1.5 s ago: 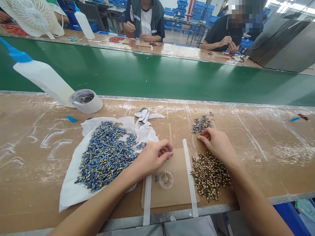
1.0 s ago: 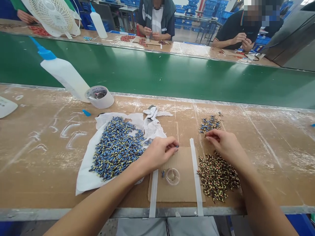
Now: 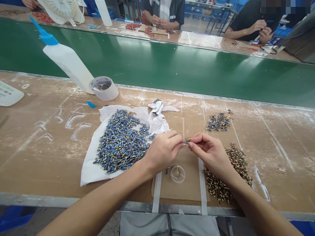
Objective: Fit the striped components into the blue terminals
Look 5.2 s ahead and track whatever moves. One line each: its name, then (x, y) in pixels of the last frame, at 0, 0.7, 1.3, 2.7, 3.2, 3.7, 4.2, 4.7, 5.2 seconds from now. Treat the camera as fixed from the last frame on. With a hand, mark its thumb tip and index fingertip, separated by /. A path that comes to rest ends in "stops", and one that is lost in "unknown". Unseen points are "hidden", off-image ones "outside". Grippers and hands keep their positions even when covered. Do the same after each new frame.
blue terminal: (185, 142) (184, 147) (181, 151) (183, 146) (184, 145) (185, 143) (184, 144) (184, 146) (201, 132)
brown and yellow striped component: (188, 141) (187, 147) (184, 150) (185, 145) (186, 144) (187, 141) (186, 142) (186, 145) (205, 132)
left hand: (183, 143)/(182, 146) (179, 147)/(178, 152) (177, 149)/(176, 154) (177, 147)/(179, 151) (180, 147)/(180, 150) (183, 144)/(181, 150) (182, 145)/(180, 152) (180, 148)/(178, 154) (169, 154)/(170, 158)
right hand: (189, 145)/(190, 144) (188, 149)/(190, 153) (185, 152)/(188, 155) (187, 147)/(191, 152) (187, 147)/(190, 150) (188, 141)/(189, 144) (188, 142)/(189, 148) (186, 145)/(189, 151) (205, 133)/(205, 138)

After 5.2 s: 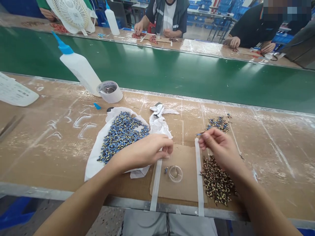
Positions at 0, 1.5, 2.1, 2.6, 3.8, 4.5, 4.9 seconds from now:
blue terminal: (166, 170) (174, 139) (175, 139) (178, 142) (182, 150) stops
thin wooden toothpick: (175, 170) (175, 170) (177, 167) (178, 164) (188, 146) (186, 147) (177, 174)
left hand: (168, 154)/(169, 157) (176, 140)/(178, 141) (177, 141)/(176, 143) (183, 142)/(181, 144) (183, 153)/(183, 154) (183, 153)/(181, 156) (181, 152)/(183, 152)
right hand: (202, 135)/(203, 140) (183, 160)/(184, 164) (175, 167)/(176, 165) (180, 165)/(181, 163) (194, 144)/(194, 143) (193, 149)/(193, 149) (183, 176)/(180, 179)

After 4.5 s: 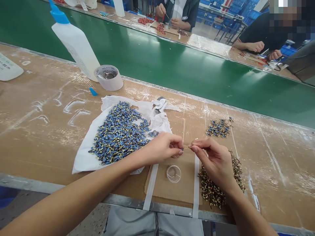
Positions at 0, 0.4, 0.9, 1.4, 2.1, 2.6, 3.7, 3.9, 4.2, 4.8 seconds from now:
blue terminal: (182, 150) (181, 150) (181, 150) (180, 149) (184, 143) (186, 142) (184, 148) (184, 150) (183, 151) (186, 146)
brown and yellow striped component: hidden hidden hidden (222, 137) (194, 141) (190, 141) (187, 147) (187, 148) (185, 150) (188, 146)
thin wooden toothpick: (188, 147) (177, 174) (175, 170) stops
left hand: (183, 153)/(181, 156) (181, 151)/(184, 152) (182, 151)/(182, 151) (181, 150)/(182, 151) (183, 147)/(185, 148) (183, 145)/(186, 146) (181, 146)/(178, 151) (180, 148)/(178, 153) (176, 149)/(176, 154) (182, 146)/(182, 150)
right hand: (195, 149)/(194, 150) (183, 178)/(180, 181) (235, 147)/(235, 148) (226, 141)/(222, 141) (195, 143)/(195, 142) (192, 143)/(190, 141) (188, 150)/(190, 153) (188, 151)/(190, 155) (187, 154)/(189, 158) (190, 147)/(189, 147)

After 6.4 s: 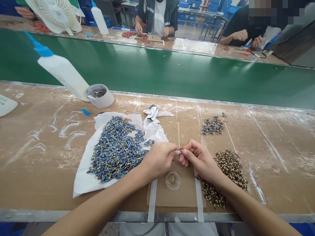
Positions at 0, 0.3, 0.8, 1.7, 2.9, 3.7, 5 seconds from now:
blue terminal: (180, 151) (180, 149) (180, 151) (220, 121) hidden hidden hidden
brown and yellow striped component: (182, 149) (182, 148) (182, 149) (222, 120) hidden hidden hidden
blue terminal: hidden hidden hidden hidden hidden (163, 141) (175, 146)
left hand: (177, 152)/(178, 162) (177, 150)/(175, 160) (178, 152)/(178, 161) (146, 139)/(144, 141) (145, 133)/(142, 135) (162, 140)/(164, 142) (177, 145)/(176, 147)
right hand: (183, 150)/(185, 154) (185, 147)/(185, 152) (183, 149)/(185, 156) (220, 122)/(219, 125) (204, 170)/(215, 151) (203, 174)/(196, 168) (180, 148)/(178, 153)

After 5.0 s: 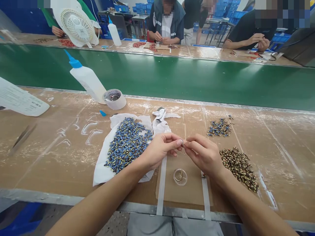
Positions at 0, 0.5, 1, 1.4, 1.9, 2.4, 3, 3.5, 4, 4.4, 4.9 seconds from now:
thin wooden toothpick: (181, 174) (182, 172) (182, 173) (182, 172) (193, 145) (192, 146) (190, 147) (190, 147) (190, 148) (191, 148) (180, 173)
blue terminal: (183, 143) (178, 140) (181, 142) (181, 144) (185, 150) stops
left hand: (185, 142)/(184, 144) (180, 138)/(178, 140) (183, 140)/(181, 140) (183, 143)/(181, 142) (188, 154)/(187, 153) stops
right hand: (187, 146)/(186, 150) (185, 166)/(184, 166) (182, 171)/(182, 175) (183, 167)/(185, 171) (201, 143)/(200, 142) (196, 145)/(195, 144) (194, 148)/(194, 148) (194, 148)/(193, 149) (194, 148)/(193, 149) (199, 156)/(197, 159) (206, 165)/(207, 169)

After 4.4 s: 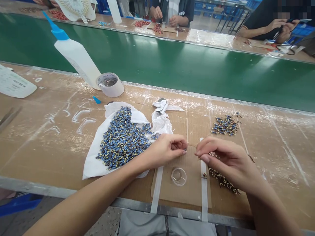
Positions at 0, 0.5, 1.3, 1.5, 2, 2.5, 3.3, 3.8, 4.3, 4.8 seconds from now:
thin wooden toothpick: (193, 146) (178, 172) stops
blue terminal: (186, 150) (186, 150) (184, 147) (185, 147) (187, 145) (187, 143) (187, 145) (186, 147) stops
brown and yellow striped component: (204, 176) (204, 176) (203, 173) (202, 153) (194, 146) (192, 141) (190, 144) (189, 146) stops
left hand: (185, 153)/(187, 153) (186, 153)/(186, 153) (183, 148)/(184, 149) (184, 150)/(185, 151) (186, 148)/(190, 149) (183, 146)/(182, 148) (184, 144)/(185, 149) (184, 147)/(183, 153) stops
right hand: (203, 158)/(201, 162) (208, 166)/(208, 171) (205, 174)/(205, 175) (203, 158)/(204, 157) (195, 148)/(194, 146) (194, 143)/(194, 143) (191, 147)/(193, 149) (189, 149)/(193, 153) stops

